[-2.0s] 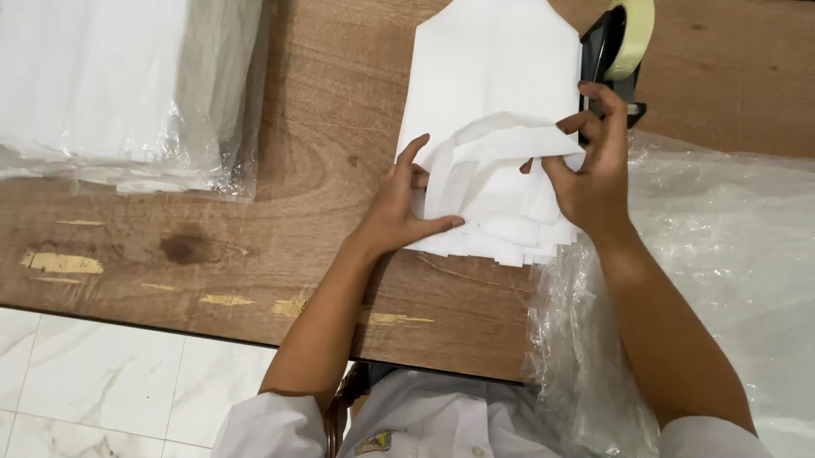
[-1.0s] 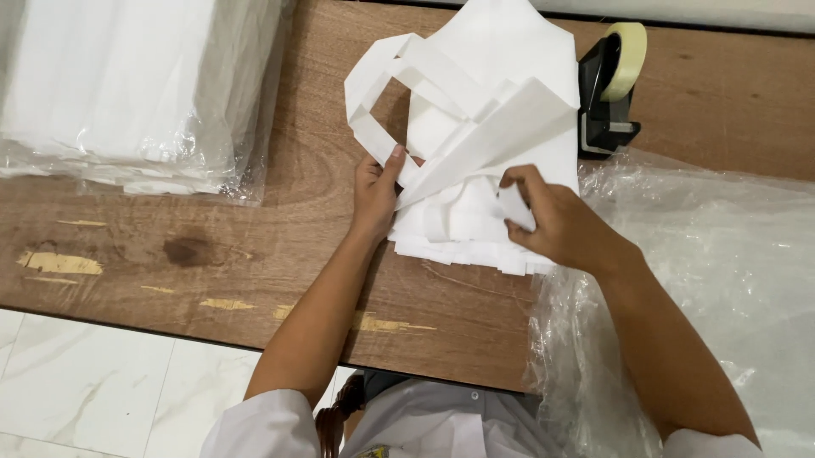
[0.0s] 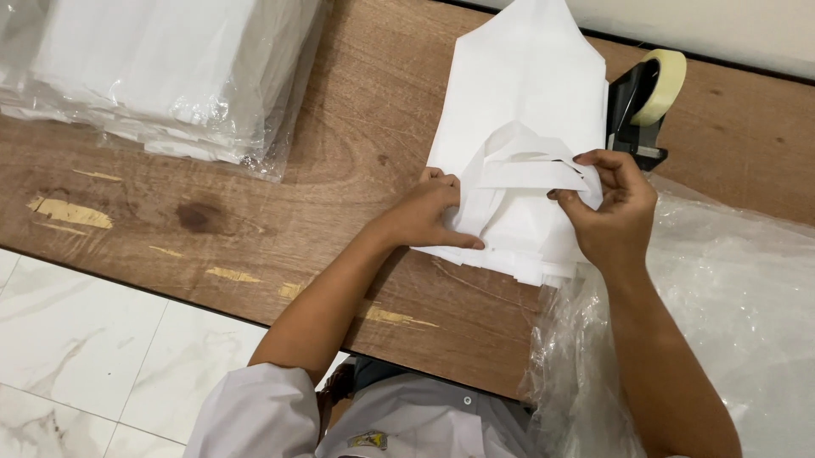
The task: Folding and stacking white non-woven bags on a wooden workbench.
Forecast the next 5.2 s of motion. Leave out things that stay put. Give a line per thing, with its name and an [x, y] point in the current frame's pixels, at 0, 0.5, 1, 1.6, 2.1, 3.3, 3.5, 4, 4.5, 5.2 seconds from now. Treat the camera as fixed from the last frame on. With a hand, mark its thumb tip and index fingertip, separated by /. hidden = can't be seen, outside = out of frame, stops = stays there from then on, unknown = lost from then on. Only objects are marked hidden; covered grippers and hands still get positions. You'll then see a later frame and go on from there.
left hand: [480, 252]/[444, 226] [462, 177]/[466, 179] [454, 163]/[455, 163] [463, 216]/[469, 182] [464, 207]/[469, 182] [476, 216]/[446, 220] [458, 173]/[461, 168] [441, 149]/[441, 148] [463, 178]/[464, 176] [489, 240]/[448, 227]
right hand: [553, 191]/[580, 165] [630, 192]/[648, 199] [525, 224]/[556, 203] [523, 228]/[558, 169] [537, 245]/[563, 190] [547, 211]/[578, 143] [599, 206]/[617, 208] [531, 213]/[557, 159] [535, 347]/[487, 300] [542, 205]/[566, 161]

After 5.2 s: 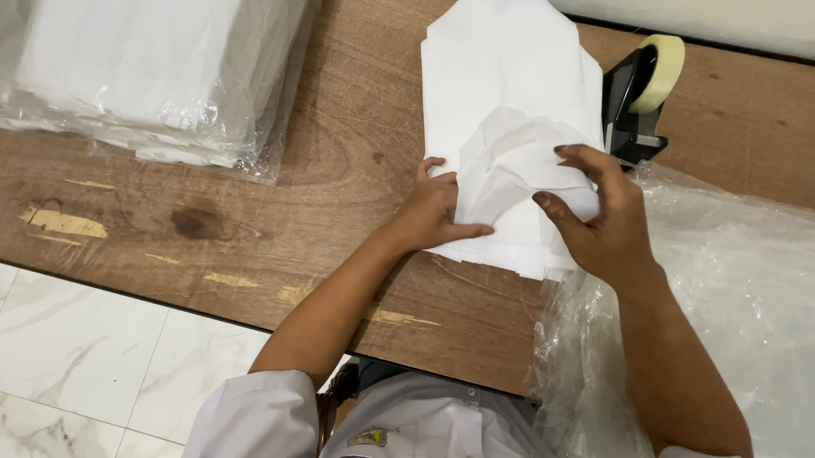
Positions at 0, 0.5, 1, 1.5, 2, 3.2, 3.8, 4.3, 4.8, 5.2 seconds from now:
left hand: [490, 235]/[447, 223] [438, 148]/[441, 148] [439, 149]/[440, 144] [455, 169]/[456, 161] [470, 197]/[446, 215] [438, 141]/[437, 140] [451, 161]/[448, 157] [462, 217]/[448, 224] [455, 254]/[454, 176] [471, 237]/[440, 226]
right hand: [543, 198]/[566, 152] [599, 188]/[594, 188] [515, 235]/[517, 172] [526, 345]/[460, 284] [542, 221]/[546, 181] [521, 217]/[539, 172] [532, 309]/[510, 278] [555, 202]/[554, 184] [534, 187]/[549, 184] [534, 206]/[560, 147]

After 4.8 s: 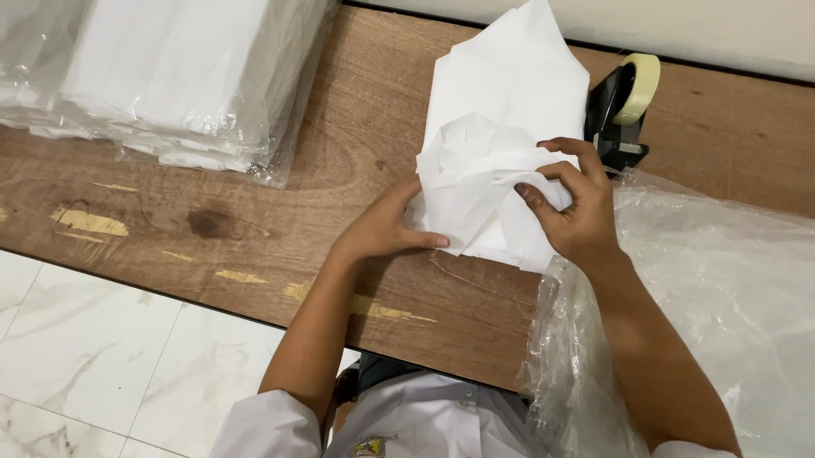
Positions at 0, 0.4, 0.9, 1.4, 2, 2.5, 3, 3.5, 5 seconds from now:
stack of white non-woven bags: [507, 142] [500, 144] [500, 148] [484, 145] [462, 138] [432, 125] [435, 127] [437, 133] [441, 139]
left hand: [449, 248]/[449, 178] [466, 236]/[437, 226] [464, 227]/[437, 223] [441, 215]/[417, 208] [416, 206]/[391, 203] [412, 216]/[388, 215] [405, 225]/[384, 187] [411, 223]/[391, 180] [387, 231]/[389, 210]
right hand: [520, 186]/[534, 184] [520, 202]/[542, 149] [636, 149]/[626, 148] [547, 195]/[554, 179] [552, 185]/[550, 169] [504, 143]/[509, 130] [499, 186]/[498, 154] [489, 216]/[485, 181] [482, 238]/[480, 225]

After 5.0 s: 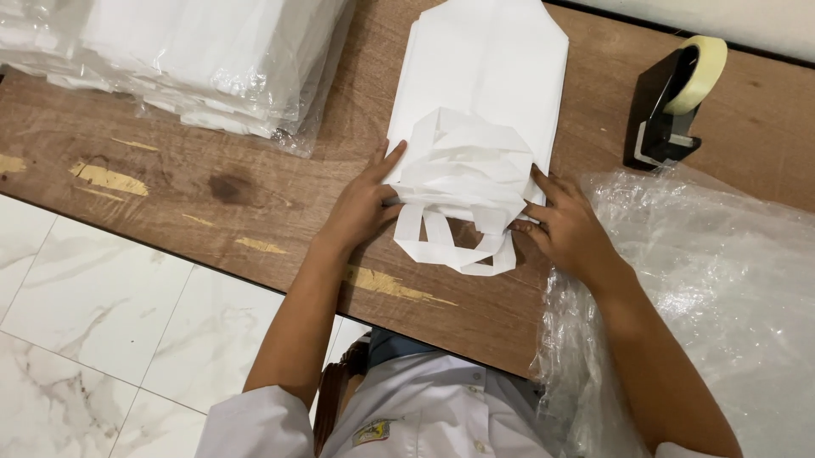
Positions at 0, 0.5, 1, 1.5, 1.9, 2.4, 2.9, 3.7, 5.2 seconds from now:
left hand: [412, 210]/[415, 188] [417, 208]/[419, 176] [415, 212]/[417, 186] [414, 211]/[417, 184] [409, 210]/[413, 182] [416, 218]/[411, 201] [421, 208]/[409, 195] [427, 182]/[405, 180] [430, 171]/[416, 119]
right hand: [512, 225]/[510, 211] [513, 230]/[513, 203] [513, 229]/[513, 208] [511, 233]/[512, 204] [516, 228]/[517, 207] [527, 254]/[526, 203] [502, 232]/[522, 211] [502, 214]/[521, 195] [490, 191]/[494, 118]

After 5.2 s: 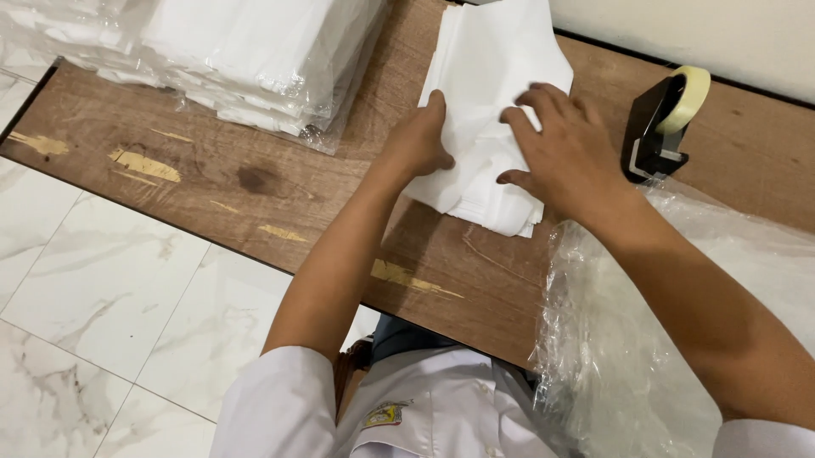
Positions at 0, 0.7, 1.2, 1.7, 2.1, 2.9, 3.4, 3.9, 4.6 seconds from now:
stack of white non-woven bags: [490, 121] [497, 140] [495, 146] [503, 144] [513, 118] [473, 105] [490, 191] [523, 149] [528, 130]
left hand: [448, 166]/[438, 119] [433, 198]/[414, 152] [429, 203]/[396, 200] [435, 206]/[412, 189] [421, 162]/[408, 138] [449, 39]/outside [470, 116]/[441, 73] [499, 77]/[492, 48] [507, 53]/[515, 38]
right hand: [502, 184]/[509, 118] [458, 178]/[405, 134] [454, 185]/[411, 158] [457, 189]/[423, 164] [453, 152]/[441, 132] [537, 14]/outside [527, 127]/[559, 97] [553, 81]/[587, 68] [554, 61]/[585, 45]

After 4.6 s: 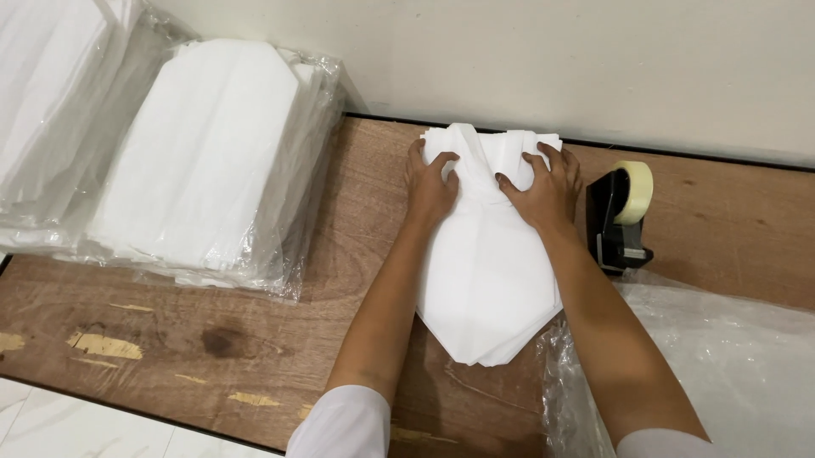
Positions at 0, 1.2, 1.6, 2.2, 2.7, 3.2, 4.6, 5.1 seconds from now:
left hand: [451, 173]/[456, 158] [454, 342]/[414, 257] [438, 369]/[418, 269] [435, 330]/[428, 268] [438, 342]/[426, 270] [442, 337]/[433, 277] [434, 328]/[418, 261] [429, 327]/[415, 262]
right hand: [498, 178]/[525, 155] [532, 223]/[561, 186] [532, 281]/[559, 215] [535, 274]/[555, 218] [532, 371]/[522, 293] [533, 348]/[523, 287] [526, 339]/[524, 266] [520, 344]/[524, 273]

